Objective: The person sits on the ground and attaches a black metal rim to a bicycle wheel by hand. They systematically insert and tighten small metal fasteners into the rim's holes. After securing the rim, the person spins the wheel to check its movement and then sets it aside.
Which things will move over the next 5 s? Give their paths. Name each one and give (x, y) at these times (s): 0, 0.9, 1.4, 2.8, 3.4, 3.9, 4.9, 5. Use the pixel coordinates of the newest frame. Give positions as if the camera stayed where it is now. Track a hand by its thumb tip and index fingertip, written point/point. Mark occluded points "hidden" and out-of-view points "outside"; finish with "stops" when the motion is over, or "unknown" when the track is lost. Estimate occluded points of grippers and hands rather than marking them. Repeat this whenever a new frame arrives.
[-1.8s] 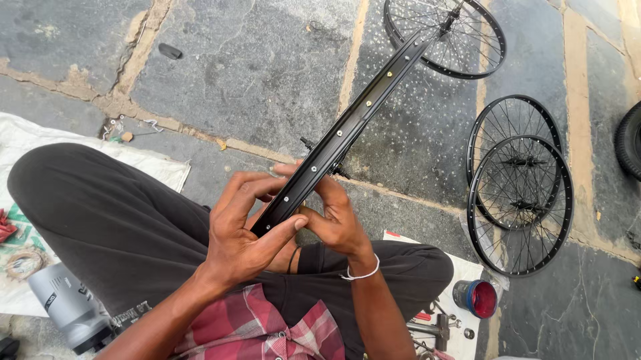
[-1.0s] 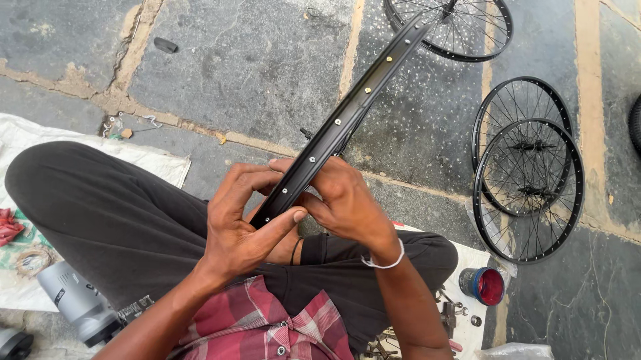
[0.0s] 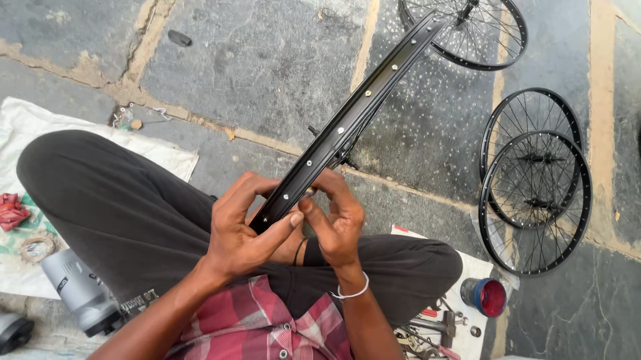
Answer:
small round metal spoke wrench: (309, 193) (304, 198) (302, 201) hidden hidden hidden (293, 173) hidden
left hand: (297, 212)/(287, 183) (301, 215)/(284, 183) (296, 216)/(284, 177) (305, 218)/(287, 176) (311, 204)/(297, 161) (305, 213)/(288, 177) (310, 204)/(284, 171) (312, 209)/(292, 165)
right hand: (301, 197)/(306, 174) (294, 214)/(297, 185) (289, 203)/(306, 186) (323, 199)/(314, 169) (308, 198)/(309, 179) (308, 217)/(302, 164) (287, 187)/(314, 183) (288, 203)/(316, 187)

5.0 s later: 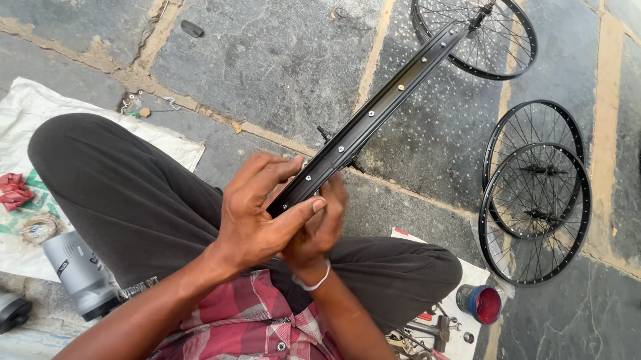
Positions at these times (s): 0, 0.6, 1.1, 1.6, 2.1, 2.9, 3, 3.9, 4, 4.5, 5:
black spoked bicycle wheel: (359, 127) (358, 134) (361, 132) (346, 133) (350, 134) (350, 130) (352, 131) (350, 127) (355, 130) stops
small round metal spoke wrench: hidden hidden hidden hidden (292, 174) hidden hidden hidden hidden (321, 190) (326, 181)
left hand: (317, 203)/(301, 158) (321, 211)/(308, 163) (326, 208)/(324, 163) (302, 209)/(291, 178) (306, 210)/(287, 172) (304, 212)/(309, 177) (306, 213)/(306, 179) (308, 208)/(302, 175) (312, 210)/(303, 172) (313, 210)/(299, 165) (313, 215)/(303, 182)
right hand: (293, 196)/(322, 182) (305, 184)/(325, 163) (297, 201)/(313, 189) (306, 191)/(318, 173) (294, 184)/(311, 179) (304, 197)/(325, 177) (300, 199)/(311, 167) (307, 198)/(311, 172) (306, 186)/(322, 180) (329, 190)/(313, 174) (305, 210)/(307, 170)

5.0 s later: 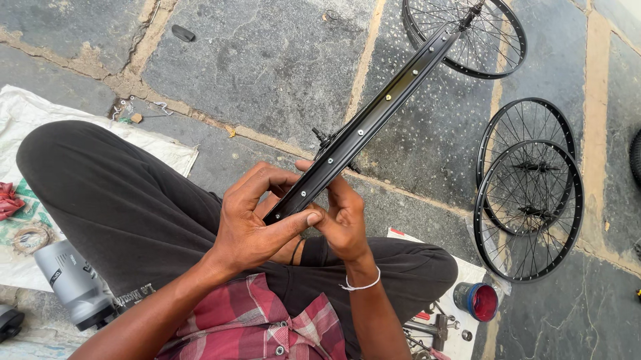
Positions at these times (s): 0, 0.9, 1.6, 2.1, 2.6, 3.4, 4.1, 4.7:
black spoked bicycle wheel: (355, 135) (352, 122) (357, 133) (347, 126) (342, 127) (350, 131) stops
small round metal spoke wrench: (325, 181) (333, 165) (299, 166) hidden hidden hidden (298, 164) hidden
left hand: (313, 216)/(303, 182) (324, 180)/(314, 148) (314, 210)/(293, 162) (309, 197)/(295, 164) (301, 202)/(294, 155) (312, 206)/(284, 157) (313, 202)/(293, 159) (319, 215)/(308, 168)
right hand: (305, 211)/(307, 171) (335, 187)/(345, 170) (291, 174)/(315, 172) (305, 185)/(313, 160) (300, 187)/(306, 177) (292, 172)/(318, 174) (294, 175)/(318, 174) (294, 187)/(312, 154)

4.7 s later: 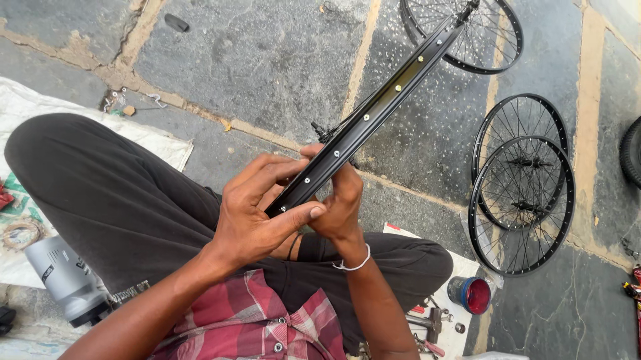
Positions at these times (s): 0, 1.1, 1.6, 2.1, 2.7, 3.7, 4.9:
left hand: (318, 211)/(308, 163) (309, 205)/(296, 176) (310, 200)/(294, 157) (318, 204)/(310, 171) (312, 205)/(312, 162) (315, 206)/(300, 153) (313, 209)/(300, 159)
right hand: (293, 182)/(312, 149) (306, 201)/(306, 153) (292, 183)/(319, 177) (318, 185)/(326, 166) (308, 193)/(325, 166) (320, 181)/(324, 160) (308, 189)/(316, 170)

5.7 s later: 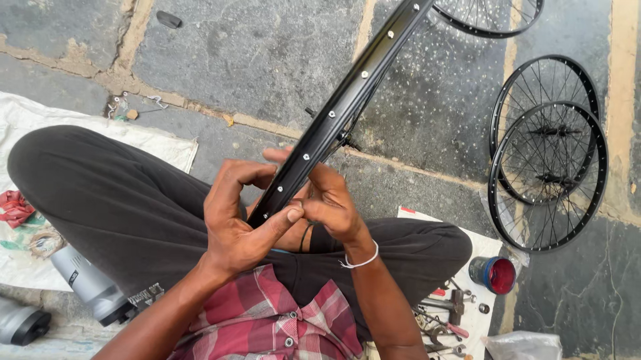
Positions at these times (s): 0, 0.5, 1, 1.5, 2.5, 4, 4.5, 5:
black spoked bicycle wheel: (343, 110) (345, 111) (335, 109) (331, 115) (300, 194) (355, 120) (356, 113) (351, 98)
small round metal spoke wrench: hidden hidden hidden (239, 154) hidden (334, 165) (309, 161) hidden
left hand: (297, 207)/(272, 171) (298, 209)/(291, 171) (297, 201)/(282, 178) (290, 203)/(272, 170) unknown
right hand: (296, 208)/(290, 156) (283, 204)/(297, 185) (293, 180)/(298, 174) (337, 185)/(335, 184) (262, 205)/(259, 184) (319, 181)/(332, 164) (306, 187)/(310, 148) (299, 177)/(305, 157)

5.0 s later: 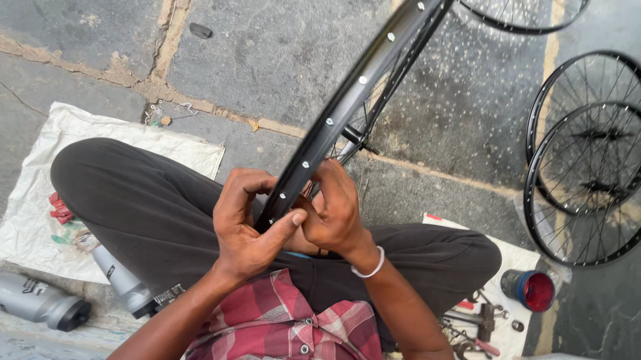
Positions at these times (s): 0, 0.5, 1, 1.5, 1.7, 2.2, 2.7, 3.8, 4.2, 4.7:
black spoked bicycle wheel: (346, 115) (349, 124) (349, 130) (350, 128) (352, 131) (350, 130) (352, 122) (374, 123) (353, 129) (357, 132)
left hand: (301, 213)/(278, 180) (311, 219)/(301, 174) (312, 221)/(297, 169) (312, 219)/(297, 171) (316, 225)/(301, 183) (314, 226)/(300, 182) (310, 216)/(286, 169) (339, 195)/(327, 165) (313, 214)/(293, 185) (317, 217)/(303, 177)
right hand: (294, 195)/(300, 175) (313, 201)/(325, 175) (303, 192)/(321, 170) (302, 192)/(324, 176) (312, 203)/(330, 180) (300, 201)/(321, 177) (323, 186)/(319, 167) (345, 202)/(361, 183) (322, 212)/(310, 169) (307, 204)/(329, 189)

